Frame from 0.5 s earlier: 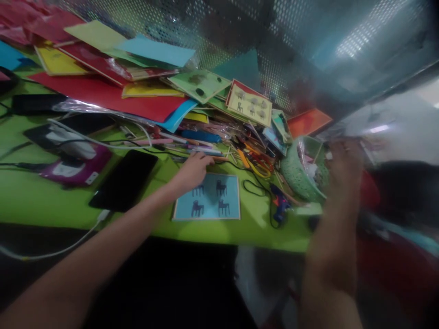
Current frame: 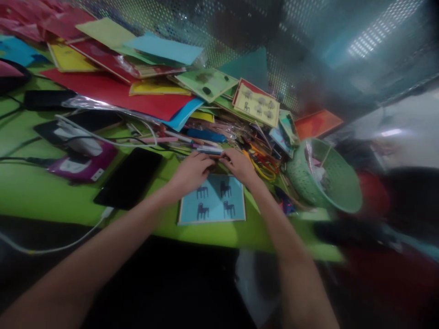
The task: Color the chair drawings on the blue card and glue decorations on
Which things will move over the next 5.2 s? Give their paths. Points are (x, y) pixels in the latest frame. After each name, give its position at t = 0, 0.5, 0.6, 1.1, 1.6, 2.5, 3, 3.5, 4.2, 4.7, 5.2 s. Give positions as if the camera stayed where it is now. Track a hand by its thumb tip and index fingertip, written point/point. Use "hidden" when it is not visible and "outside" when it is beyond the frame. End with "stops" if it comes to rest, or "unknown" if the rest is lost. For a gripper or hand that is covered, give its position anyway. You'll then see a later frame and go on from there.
left hand: (208, 170)/(216, 168) (204, 172)/(207, 171) (201, 173)/(204, 171) (196, 171)/(202, 174) (212, 163)/(215, 158) (220, 162)/(223, 157) (220, 164)/(226, 159) stops
right hand: (219, 158)/(220, 160) (234, 159)/(230, 157) (237, 160)/(233, 158) (231, 164)/(226, 160) (227, 161)/(225, 155) (219, 165)/(222, 168) (220, 167)/(223, 173) stops

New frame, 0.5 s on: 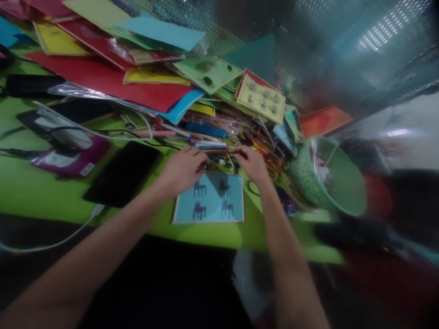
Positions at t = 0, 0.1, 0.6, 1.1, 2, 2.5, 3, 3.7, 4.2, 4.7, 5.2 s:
small dark decoration piece: hidden hidden hidden (212, 157) (218, 161) stops
left hand: (202, 169)/(206, 167) (200, 170)/(203, 168) (194, 168)/(200, 170) (211, 160)/(214, 154) (220, 159)/(224, 153) (220, 161)/(226, 155) (221, 161)/(226, 157) (221, 162)/(226, 159) (220, 162)/(226, 155) (219, 164)/(226, 158) (218, 160)/(223, 155)
right hand: (235, 156)/(230, 154) (238, 157)/(234, 155) (231, 161)/(227, 157) (228, 158)/(226, 151) (219, 162)/(221, 165) (220, 164)/(222, 171) (221, 164)/(222, 171) (221, 166)/(221, 171) (220, 164)/(221, 171) (222, 164)/(221, 173) (219, 163)/(221, 168)

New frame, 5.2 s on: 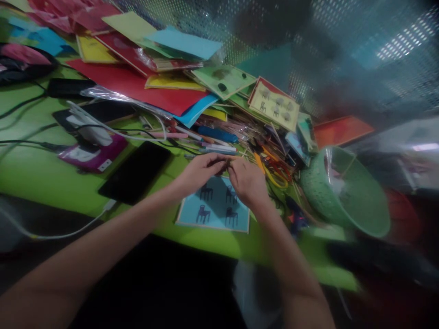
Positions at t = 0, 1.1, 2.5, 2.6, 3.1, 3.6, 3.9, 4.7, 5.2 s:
left hand: (228, 164)/(233, 160) (227, 165)/(234, 158) (231, 165)/(233, 162) (231, 164)/(234, 162) (228, 161)/(230, 157) (229, 164)/(224, 162) stops
right hand: (228, 168)/(230, 173) (233, 166)/(235, 174) (234, 167)/(235, 172) (235, 168)/(236, 172) (241, 167)/(246, 170) (230, 165)/(230, 161) (230, 166)/(231, 167) stops

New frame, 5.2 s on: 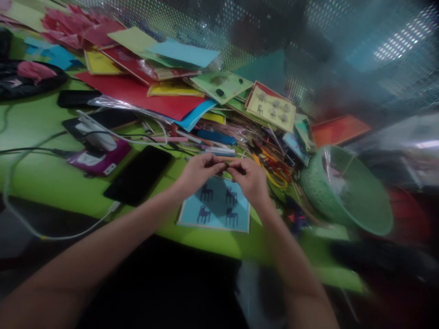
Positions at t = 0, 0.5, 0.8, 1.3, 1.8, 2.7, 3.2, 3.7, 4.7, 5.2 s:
small round yellow-white decoration: hidden hidden hidden hidden hidden (242, 175) (242, 175) (242, 176) (228, 166) (229, 167)
left hand: (227, 166)/(223, 166) (227, 165)/(223, 165) (228, 167)/(223, 166) (231, 169)/(227, 164) (229, 169)/(224, 167) (227, 163)/(222, 160) (214, 167)/(220, 163) (217, 166)/(222, 163) (230, 168)/(230, 164) (230, 169)/(228, 164)
right hand: (230, 168)/(228, 170) (232, 165)/(231, 169) (231, 167)/(230, 169) (233, 163)/(233, 166) (231, 166)/(230, 170) (241, 159)/(242, 161) (263, 151)/(263, 165) (243, 177)/(240, 173) (232, 166)/(241, 174) (232, 166)/(234, 176)

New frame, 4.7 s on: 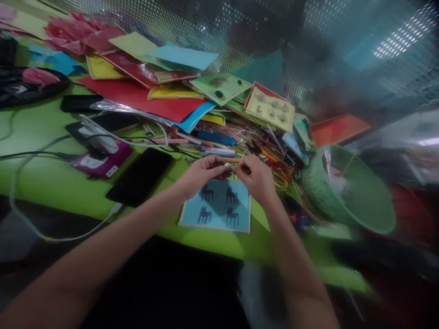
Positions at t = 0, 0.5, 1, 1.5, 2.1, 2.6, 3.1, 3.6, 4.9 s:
right hand: (232, 167)/(241, 174) (231, 167)/(234, 176) (235, 169)/(237, 176) (236, 168)/(236, 174) (246, 159)/(247, 170) (279, 293)/(264, 288) (242, 170)/(244, 180) (230, 164)/(235, 176) (232, 169)/(237, 177)

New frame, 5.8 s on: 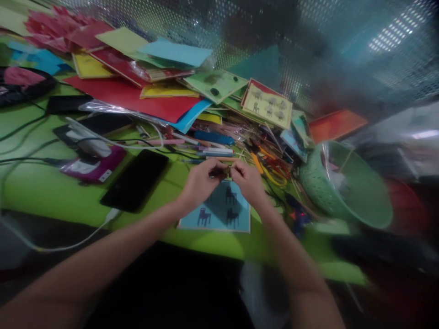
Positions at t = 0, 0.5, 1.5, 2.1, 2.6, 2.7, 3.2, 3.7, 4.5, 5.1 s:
small round yellow-white decoration: (228, 170) (228, 168) (228, 169) (220, 160) (209, 155) (207, 157) hidden hidden hidden hidden
left hand: (227, 175)/(228, 171) (232, 174)/(226, 167) (227, 173)/(225, 167) (223, 162)/(220, 158) (210, 159)/(211, 153) (208, 162)/(213, 156) (205, 166)/(211, 161) (206, 165)/(213, 160) (221, 166)/(225, 167) (221, 169)/(225, 162)
right hand: (232, 170)/(235, 178) (234, 170)/(235, 176) (232, 172)/(233, 177) (238, 168)/(239, 172) (232, 172)/(228, 172) (231, 173)/(225, 174) (242, 163)/(243, 163) (241, 156)/(238, 164) (223, 167)/(221, 162) (225, 167)/(226, 173)

